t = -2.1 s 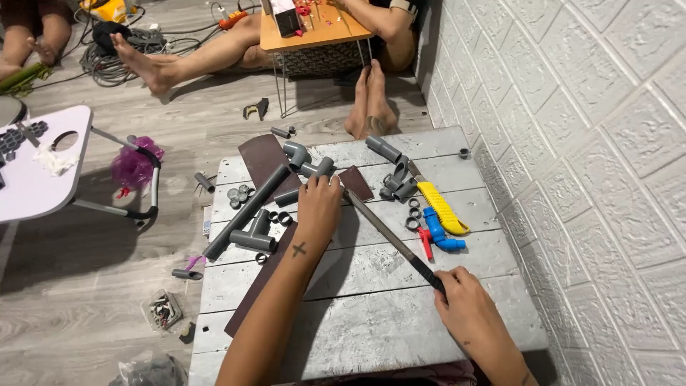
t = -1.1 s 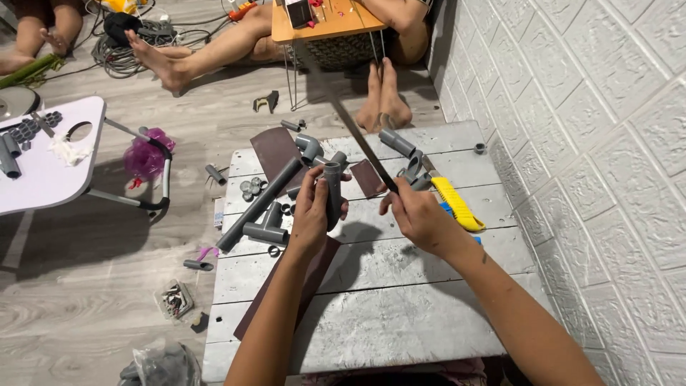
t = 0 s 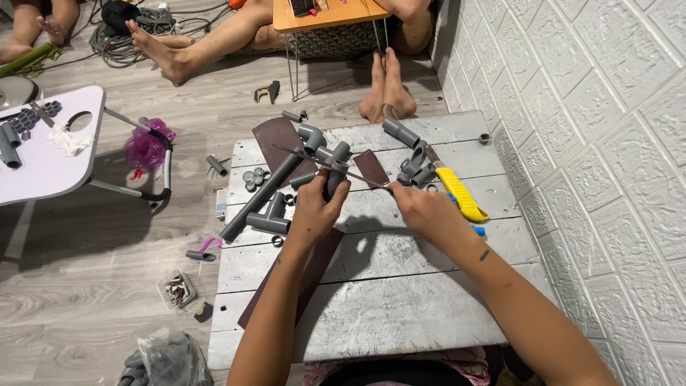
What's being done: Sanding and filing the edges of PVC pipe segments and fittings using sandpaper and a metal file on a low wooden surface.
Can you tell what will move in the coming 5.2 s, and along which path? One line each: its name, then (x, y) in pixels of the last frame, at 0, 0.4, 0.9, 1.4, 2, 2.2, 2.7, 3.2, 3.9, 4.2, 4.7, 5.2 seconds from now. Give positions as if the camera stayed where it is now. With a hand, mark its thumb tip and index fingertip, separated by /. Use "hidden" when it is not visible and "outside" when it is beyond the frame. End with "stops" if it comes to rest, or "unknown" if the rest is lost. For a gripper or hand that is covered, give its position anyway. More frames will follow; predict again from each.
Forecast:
long metal file with black handle: (356, 177) (349, 186) (343, 191) (344, 188) (345, 190) (341, 193) (346, 197) (339, 182) (346, 190) (342, 195) (337, 204) (353, 193)
short grey PVC pipe with slanted end: (334, 181) (331, 184) (318, 182) (321, 181) (331, 188) (316, 189) (305, 185) (346, 196) (318, 179) (308, 180) (271, 177) (339, 191)
left hand: (343, 182)/(341, 188) (337, 189)/(331, 196) (320, 197)/(318, 205) (320, 195)/(320, 207) (334, 204)/(331, 213) (327, 201)/(323, 207) (316, 191)/(312, 203) (360, 211)/(352, 219) (323, 191)/(318, 192) (310, 186)/(304, 194) (275, 191)/(270, 188) (339, 207)/(333, 199)
right hand: (403, 200)/(396, 193) (390, 218)/(382, 208) (388, 226)/(383, 224) (390, 219)/(384, 219) (381, 221)/(379, 218) (385, 222)/(381, 220) (396, 218)/(389, 216) (391, 212)/(382, 209) (385, 229)/(380, 221) (384, 230)/(376, 223) (385, 237)/(379, 235) (383, 224)/(375, 217)

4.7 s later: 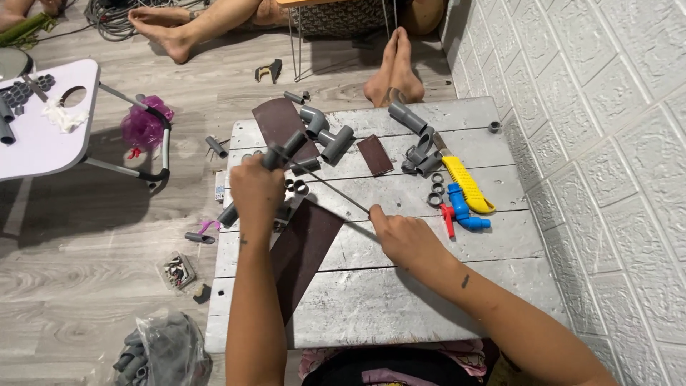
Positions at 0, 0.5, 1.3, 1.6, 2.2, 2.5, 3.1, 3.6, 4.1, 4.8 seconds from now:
long metal file with black handle: (339, 192) (355, 181) (340, 182) (347, 179) (351, 171) (347, 173) (344, 176) (340, 176) (346, 175) (341, 174)
short grey PVC pipe with slanted end: (271, 161) (341, 178) (300, 162) (328, 171) (345, 177) (331, 170) (325, 171) (303, 162) (324, 169) (312, 168)
left hand: (274, 176)/(269, 172) (341, 194)/(334, 186) (300, 178)/(296, 175) (331, 186)/(326, 185) (343, 192)/(339, 189) (331, 185)/(328, 185) (331, 185)/(327, 186) (303, 175)/(302, 180) (331, 181)/(327, 184) (322, 180)/(318, 185)
right hand: (387, 227)/(381, 225) (385, 214)/(378, 206) (387, 219)/(380, 219) (390, 214)/(383, 214) (387, 210)/(380, 204) (387, 209)/(379, 206) (387, 210)/(379, 210) (390, 211)/(383, 212) (389, 207)/(384, 209) (383, 209)/(382, 210)

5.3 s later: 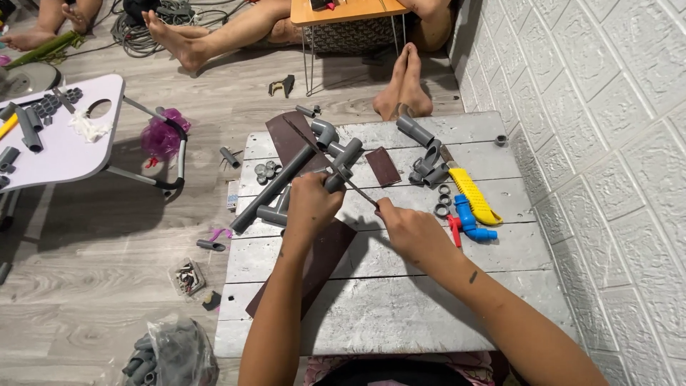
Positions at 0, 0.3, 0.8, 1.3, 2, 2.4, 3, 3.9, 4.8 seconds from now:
long metal file with black handle: (349, 183) (349, 182) (348, 186) (346, 190) (352, 188) (346, 190) (362, 187) (393, 185) (378, 163)
short grey PVC pipe with slanted end: (334, 181) (332, 180) (327, 181) (313, 177) (313, 172) (324, 183) (336, 185) (367, 200) (356, 174)
left hand: (334, 196)/(334, 198) (338, 197)/(335, 199) (332, 195)/(332, 202) (319, 186)/(315, 191) (323, 182)/(319, 188) (341, 192)/(335, 194) (344, 200)/(345, 202) (370, 212)/(366, 196) (363, 183)/(357, 164)
right hand: (387, 215)/(387, 219) (390, 216)/(387, 218) (387, 220)/(384, 218) (376, 229)/(389, 220) (395, 219)/(395, 215) (382, 224)/(379, 220) (390, 216)/(385, 212) (417, 211)/(422, 209) (392, 208)/(401, 201)

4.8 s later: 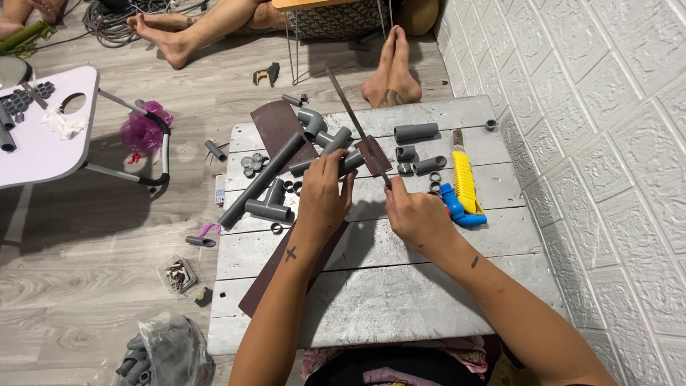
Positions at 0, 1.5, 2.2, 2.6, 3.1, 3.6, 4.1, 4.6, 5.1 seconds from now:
long metal file with black handle: (370, 152) (383, 185) (385, 191) stops
short grey PVC pipe with slanted end: (347, 164) (357, 193) (357, 193) (357, 193) (353, 196) (350, 194) (378, 181) (379, 216) (397, 200)
long maroon sandpaper sheet: (274, 265) (274, 265) (274, 265) (274, 265) (274, 265) (308, 263) (354, 256) (373, 249) (373, 246)
left hand: (354, 173)/(348, 153) (332, 181)/(354, 136) (420, 240)/(434, 186) (439, 270)/(467, 257) (316, 242)/(306, 236) (310, 273)/(291, 263) (360, 281)/(339, 242) (332, 212)/(321, 221) (331, 206)/(333, 194)
right hand: (385, 197)/(393, 190) (388, 187)/(366, 166) (409, 197)/(360, 163) (412, 133)/(342, 143) (366, 209)/(364, 192) (355, 203)/(364, 191) (372, 188)/(370, 173) (379, 231)/(368, 208) (394, 221)/(391, 197)

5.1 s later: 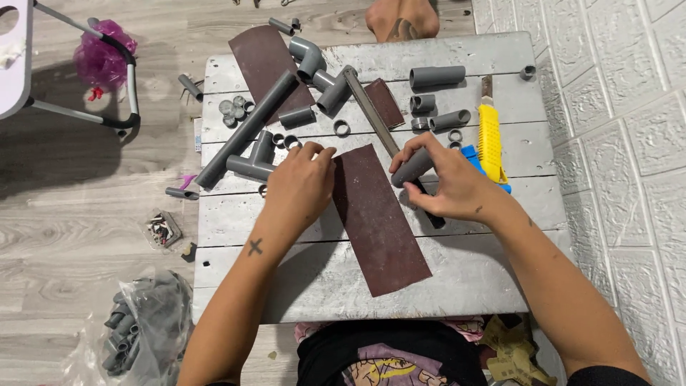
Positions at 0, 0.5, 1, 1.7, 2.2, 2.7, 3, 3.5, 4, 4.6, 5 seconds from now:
short grey PVC pipe with slanted end: (413, 168) (424, 160) (439, 147) (443, 143) (448, 137) (438, 137) (443, 133) (415, 157) (389, 185) (399, 196) (399, 196)
long maroon sandpaper sheet: (378, 220) (395, 240) hidden (362, 216) (360, 191) (357, 214) (370, 201) (394, 213) (397, 215) (412, 236) (412, 236)
left hand: (329, 167)/(332, 152) (343, 169)/(339, 166) (300, 126)/(293, 123) (292, 111)/(285, 109) (259, 106)/(264, 95) (332, 142)/(336, 141) (324, 132)/(329, 129) (324, 132)/(319, 143) (371, 212)/(360, 162) (298, 141)/(327, 110) (564, 247)/(653, 216)
right hand: (405, 191)/(404, 162) (411, 181)/(413, 152) (420, 171)/(426, 135) (422, 165)/(427, 122) (423, 157)/(429, 100) (415, 160)/(425, 114) (420, 154)/(433, 117) (401, 176)/(404, 146) (382, 203)/(374, 169) (471, 141)/(488, 67) (622, 80)/(632, 47)

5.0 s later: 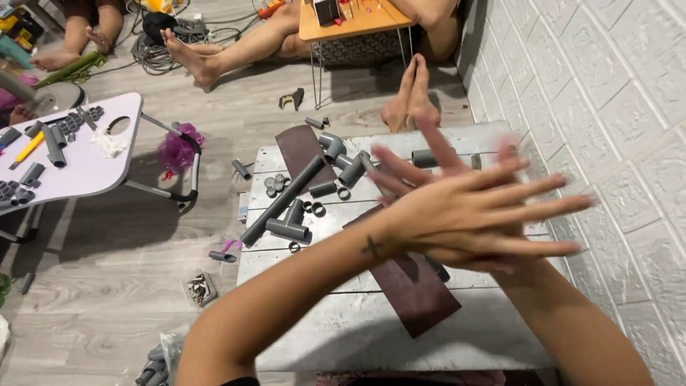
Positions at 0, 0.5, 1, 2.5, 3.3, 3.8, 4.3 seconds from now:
short grey PVC pipe with slanted end: (396, 245) (396, 245) (397, 243) (392, 235) (400, 229) (399, 230) (397, 238)
long maroon sandpaper sheet: (405, 279) (405, 279) (403, 266) (399, 268) stops
left hand: (522, 281)/(579, 253) (428, 99)/(416, 100) (387, 276)/(365, 226) (393, 289)/(374, 220) (392, 288)/(374, 220) (381, 252)/(376, 210) (362, 220)/(363, 199)
right hand: (539, 159)/(549, 139) (579, 127)/(474, 95) (398, 264)/(384, 217) (387, 255)/(383, 230) (405, 248)/(392, 222) (388, 251)/(393, 228) (392, 262)/(390, 227)

